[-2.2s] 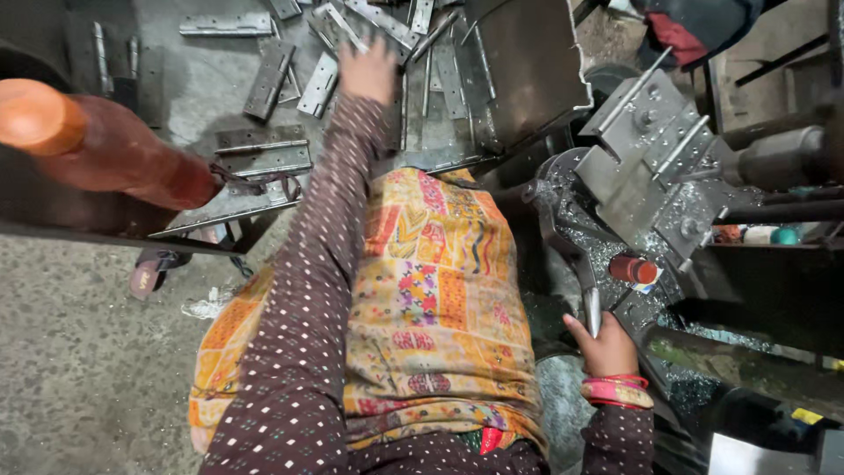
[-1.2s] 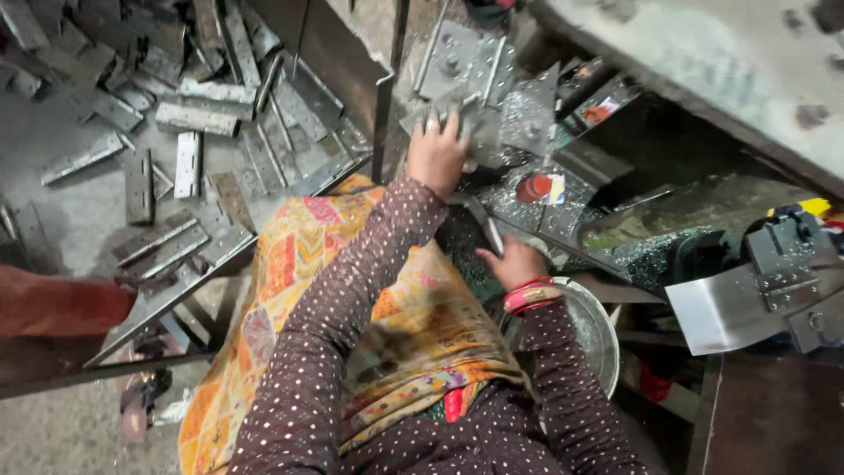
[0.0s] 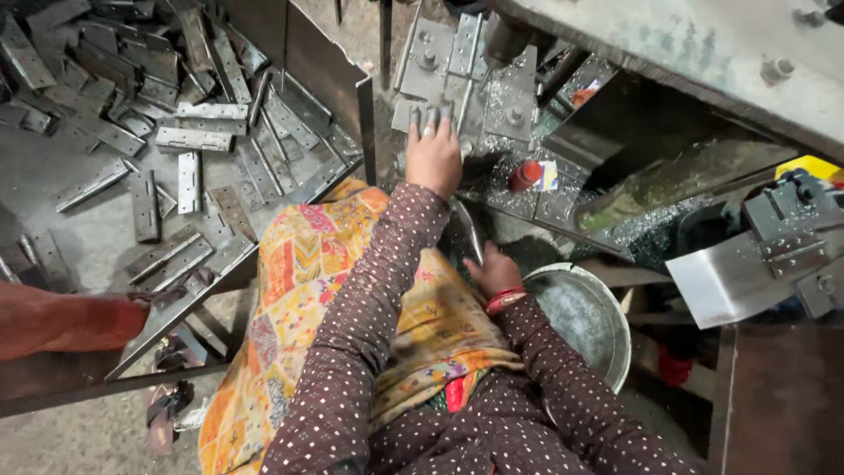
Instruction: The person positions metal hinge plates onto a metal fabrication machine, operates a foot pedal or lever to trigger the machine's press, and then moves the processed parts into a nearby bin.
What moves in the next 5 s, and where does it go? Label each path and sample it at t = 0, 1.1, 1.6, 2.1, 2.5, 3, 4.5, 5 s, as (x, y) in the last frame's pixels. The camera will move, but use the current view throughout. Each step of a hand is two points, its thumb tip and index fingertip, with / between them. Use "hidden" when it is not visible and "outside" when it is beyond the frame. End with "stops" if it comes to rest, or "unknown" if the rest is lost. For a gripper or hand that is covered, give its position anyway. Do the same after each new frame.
metal lever with shiny handle: (473, 240) (473, 237) (476, 220) (475, 218) (477, 220) (479, 224) (477, 230) (474, 235)
steel hinge plate: (456, 103) (459, 67) (459, 56) (459, 80) (482, 148) (466, 125) (458, 85) (458, 63)
left hand: (454, 150)/(451, 139) (459, 121)/(456, 108) (458, 104)/(455, 100) (454, 140)/(452, 139) (464, 169)/(467, 154) (451, 134)/(445, 112) (457, 134)/(452, 125) (460, 125)/(458, 118)

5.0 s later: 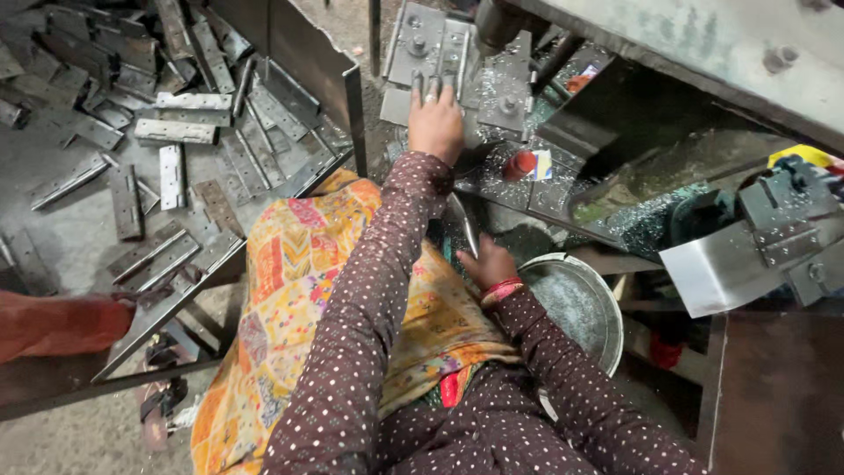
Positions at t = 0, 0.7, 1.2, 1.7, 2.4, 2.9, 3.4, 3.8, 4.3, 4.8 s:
metal lever with shiny handle: (468, 234) (475, 237) (471, 238) (480, 234) (467, 239) (459, 250) (470, 233) (466, 229) (464, 239) (463, 251)
steel hinge plate: (454, 58) (453, 59) (453, 59) (453, 59) (453, 59) (453, 59) (460, 41) hidden hidden hidden
steel hinge plate: (248, 161) (248, 161) (230, 177) (222, 152) (440, 140) (441, 119) (446, 94) (447, 96) (448, 72) (457, 63)
left hand: (455, 122)/(452, 115) (457, 108)/(456, 110) (256, 180)/(223, 168) (221, 163)/(181, 151) (443, 186)/(437, 161) (438, 154)/(435, 136) (450, 132)/(443, 120) (447, 141)/(443, 130) (450, 129)/(447, 117) (453, 108)/(449, 101)
right hand: (458, 254)/(480, 248) (464, 261)/(483, 250) (456, 257)/(480, 254) (465, 254)/(486, 250) (452, 266)/(482, 254) (450, 271)/(471, 266) (460, 258)/(487, 250) (456, 259)/(483, 250) (449, 261)/(473, 253) (451, 266)/(471, 257)

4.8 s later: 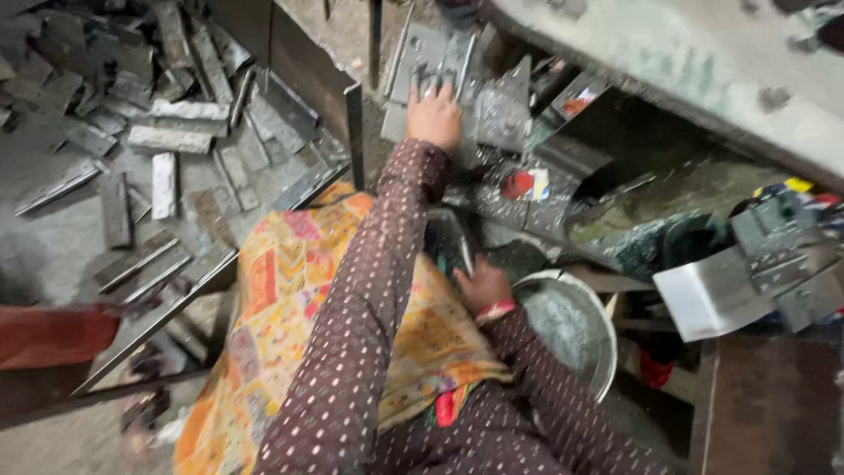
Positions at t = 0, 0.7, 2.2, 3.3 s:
metal lever with shiny handle: (466, 253) (467, 227) (467, 225) (467, 239)
steel hinge plate: (458, 65) (465, 161) (446, 115) (452, 73)
left hand: (455, 110)/(451, 103) (447, 182)/(447, 169) (444, 154)/(441, 136) (451, 131)/(449, 123)
right hand: (453, 269)/(473, 259) (455, 248)/(483, 244) (458, 258)/(487, 249) (456, 262)/(478, 253)

